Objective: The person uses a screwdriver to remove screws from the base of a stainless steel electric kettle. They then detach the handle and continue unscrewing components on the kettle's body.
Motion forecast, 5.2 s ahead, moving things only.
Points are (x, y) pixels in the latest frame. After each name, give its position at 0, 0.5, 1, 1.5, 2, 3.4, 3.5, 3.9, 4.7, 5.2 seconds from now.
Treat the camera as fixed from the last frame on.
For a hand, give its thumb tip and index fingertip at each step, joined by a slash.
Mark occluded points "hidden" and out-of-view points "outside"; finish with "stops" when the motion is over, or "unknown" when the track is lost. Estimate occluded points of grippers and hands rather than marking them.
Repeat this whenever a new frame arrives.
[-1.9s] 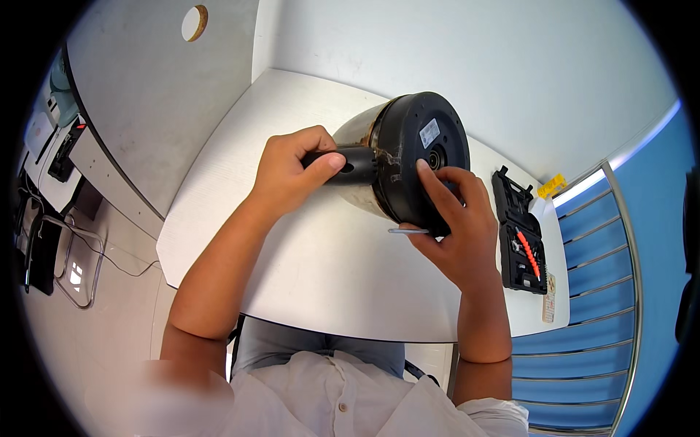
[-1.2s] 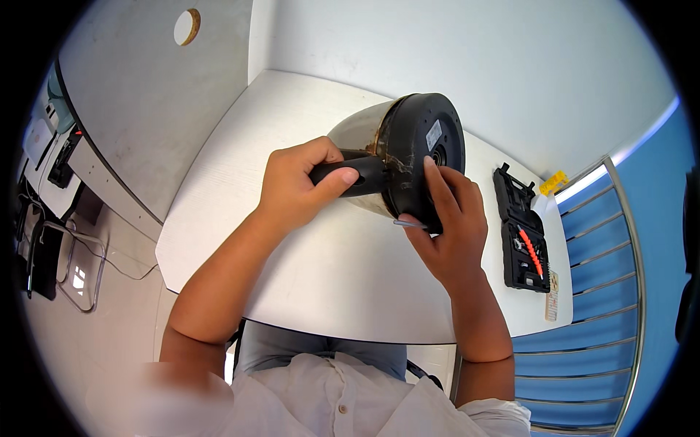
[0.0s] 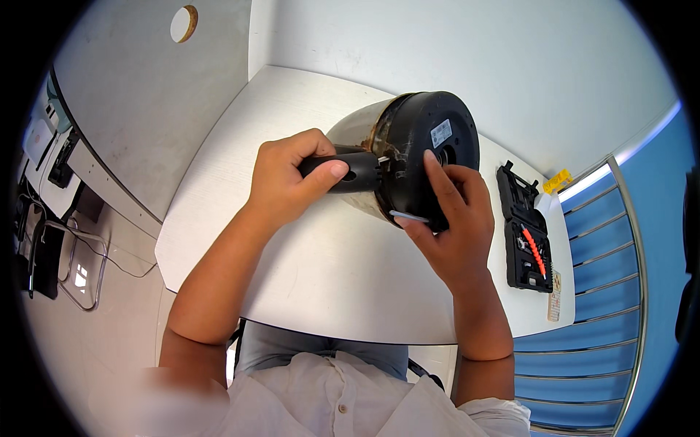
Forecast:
stainless steel electric kettle: (366, 151) (333, 151) (278, 139) (271, 153) (277, 153) (290, 159) (292, 159) (293, 145) (353, 133) (357, 100)
round black kettle base cover: (436, 160) (411, 155) (371, 133) (368, 160) (372, 157) (385, 172) (387, 168) (381, 161) (417, 138) (405, 174)
black-handled screwdriver: (421, 220) (380, 244) (433, 229) (406, 262) (417, 253) (464, 226) (463, 202) (446, 160) (470, 147) (461, 173)
left hand: (349, 166)/(323, 171) (298, 142)/(290, 150) (252, 118)/(262, 136) (250, 130)/(260, 146) (259, 125)/(263, 148) (270, 131)/(266, 152) (271, 131)/(267, 152) (278, 108)/(277, 134) (355, 89)/(360, 67) (370, 108)/(360, 86)
right hand: (402, 217)/(427, 156) (362, 220)/(377, 170) (397, 217)/(392, 181) (373, 225)/(375, 218) (382, 216)/(382, 215) (435, 190)/(436, 162) (439, 170)/(446, 130) (429, 155)/(438, 102) (460, 149)/(471, 126) (443, 152)/(452, 108)

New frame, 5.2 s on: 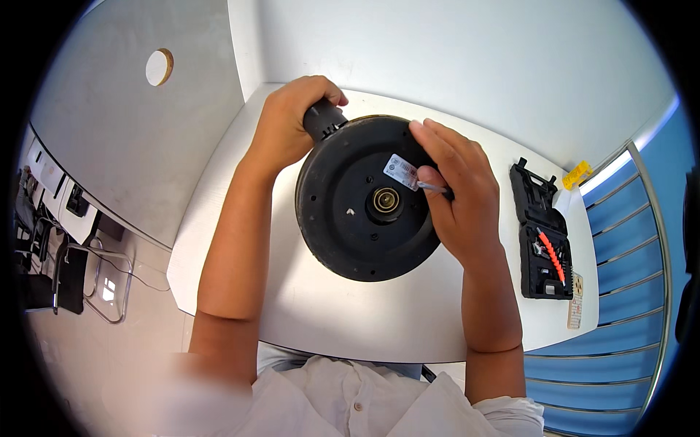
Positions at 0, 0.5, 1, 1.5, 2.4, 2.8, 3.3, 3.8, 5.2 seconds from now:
stainless steel electric kettle: (325, 122) (331, 120) (329, 120) (327, 119) (328, 123) (327, 118) (306, 102) (321, 107) (343, 176)
round black kettle base cover: (380, 198) (392, 192) (393, 193) (397, 196) (400, 194) (393, 192) (388, 184) (384, 184) (407, 186)
black-handled screwdriver: (443, 191) (459, 175) (465, 174) (479, 184) (481, 176) (482, 180) (478, 157) (460, 148) (432, 193)
left hand: (347, 125)/(331, 104) (347, 117)/(343, 101) (350, 125)/(333, 106) (346, 122)/(333, 103) (346, 120)/(338, 105) (348, 122)/(340, 104) (337, 115)/(332, 103) (352, 120)/(339, 100) (350, 111)/(352, 98)
right hand: (424, 167)/(424, 117) (437, 164)/(452, 131) (443, 166)/(457, 135) (451, 175)/(465, 138) (452, 160)/(461, 136) (449, 165)/(463, 132) (441, 147)/(457, 133) (429, 145)/(442, 124) (433, 166)/(410, 127)

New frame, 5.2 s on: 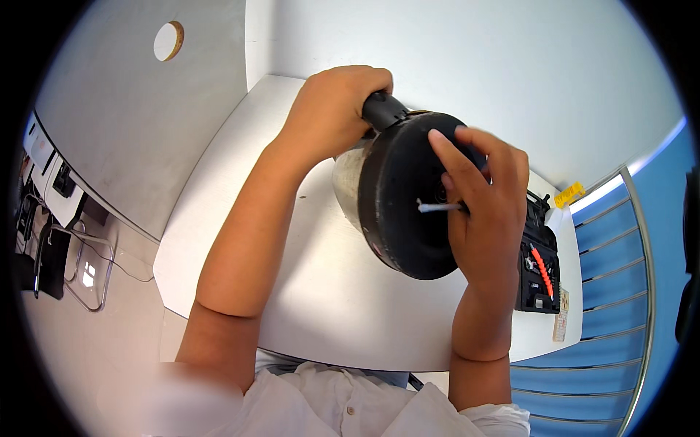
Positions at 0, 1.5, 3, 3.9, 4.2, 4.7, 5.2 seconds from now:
stainless steel electric kettle: (359, 180) (368, 120) (357, 111) (360, 114) (360, 115) (359, 111) (355, 110)
round black kettle base cover: (429, 197) (410, 207) (404, 196) (402, 200) (403, 201) (405, 197) (401, 192)
black-handled screwdriver: (453, 206) (404, 309) (404, 300) (398, 304) (397, 305) (402, 300) (400, 298)
left hand: (368, 113)/(374, 100) (381, 126)/(378, 108) (366, 117)/(366, 101) (369, 122)/(367, 104) stops
right hand: (453, 179)/(441, 138) (392, 298)/(377, 261) (387, 285)/(377, 253) (382, 287)/(373, 256) (381, 291)/(373, 256) (385, 287)/(379, 251) (384, 281)/(378, 245)

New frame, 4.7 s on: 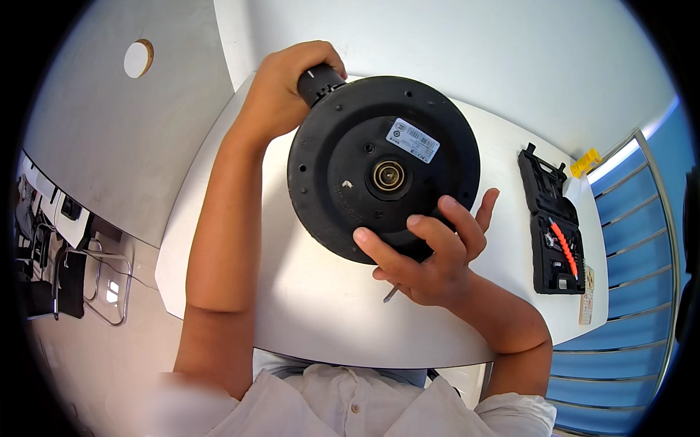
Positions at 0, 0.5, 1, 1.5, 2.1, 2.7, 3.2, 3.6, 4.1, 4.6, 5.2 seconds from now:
stainless steel electric kettle: (322, 85) (316, 85) (318, 84) (308, 84) (290, 71) (308, 77) (318, 80) (319, 80) (327, 81) (324, 81) (331, 137)
round black kettle base cover: (386, 172) (381, 167) (385, 166) (376, 161) (359, 135) (383, 143) (391, 145) (393, 139) (398, 144) (401, 139) (410, 131)
black-handled screwdriver: (393, 292) (391, 290) (397, 292) (538, 251) (456, 196) (475, 193) (413, 95) (402, 97) (392, 95) (491, 86) (435, 92)
small silver screw: hidden hidden hidden hidden (442, 204) (460, 186) hidden hidden hidden (383, 117) (393, 110)
left hand: (346, 95)/(334, 78) (346, 97)/(331, 78) (345, 95)/(331, 76) (337, 90)/(325, 75) (323, 85)/(312, 70) (335, 89)/(319, 72) (332, 89)/(318, 73) (334, 89)/(319, 74) (331, 87)/(322, 72) stops
right hand: (371, 278)/(363, 237) (370, 271)/(361, 231) (374, 271)/(368, 235) (538, 263)/(531, 213) (448, 205)/(448, 202) (461, 190)/(463, 191) (390, 107)/(393, 107) (384, 107)/(384, 107) (385, 101)/(391, 102) (507, 113)/(469, 46) (482, 104)/(476, 98)

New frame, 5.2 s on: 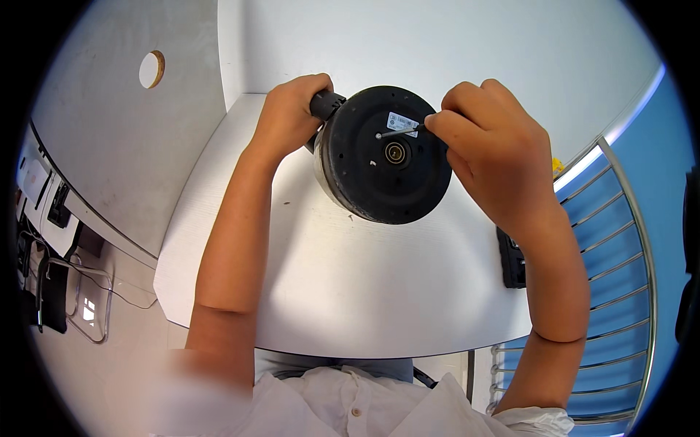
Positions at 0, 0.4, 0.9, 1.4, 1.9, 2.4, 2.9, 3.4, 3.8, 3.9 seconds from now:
right hand: (451, 135)/(447, 132) (445, 137)/(440, 134) (447, 132)/(442, 129) (443, 136)/(440, 131) (453, 127)/(440, 118) (432, 133)/(449, 108) (433, 123)/(455, 108) (442, 128)/(463, 109) (431, 120)/(457, 110) (435, 115)/(459, 101)

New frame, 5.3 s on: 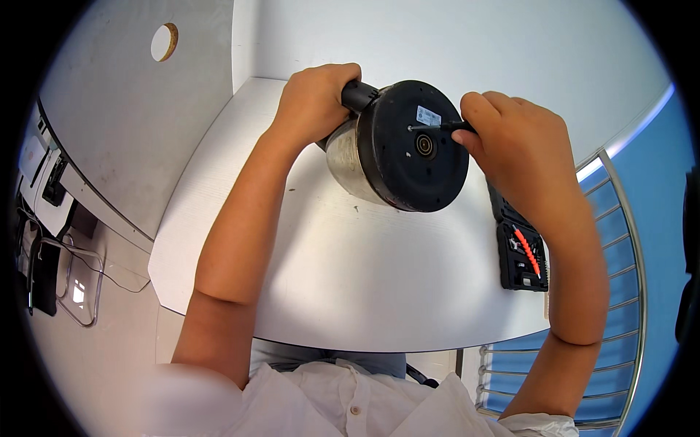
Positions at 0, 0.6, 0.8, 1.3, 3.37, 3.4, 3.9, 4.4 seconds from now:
stainless steel electric kettle: (352, 153) (356, 154) (358, 158) (361, 157) (373, 160) (372, 160) (371, 157) (374, 161)
round black kettle base cover: (420, 145) (423, 150) (426, 157) (430, 154) (437, 163) (437, 163) (432, 164) (436, 168)
black-handled screwdriver: (448, 127) (454, 128) (456, 139) (456, 135) (463, 149) (462, 150) (457, 156) (466, 162)
small silver screw: (410, 128) (415, 133) (420, 140) (423, 138) (431, 149) (429, 150) (424, 149) (429, 156)
left hand: (341, 101)/(346, 90) (350, 103)/(354, 93) (354, 106)/(359, 96) (353, 105)/(360, 96) (364, 108)/(374, 92) (365, 107)/(375, 88) (357, 117)/(368, 102) (370, 120)/(378, 111)
right hand: (466, 131)/(478, 123) (486, 140)/(484, 135) (479, 139)/(488, 139) (490, 144)/(490, 141) (492, 159)/(492, 160) (491, 160)/(492, 164) (482, 164)/(489, 172) (480, 163)/(489, 163)

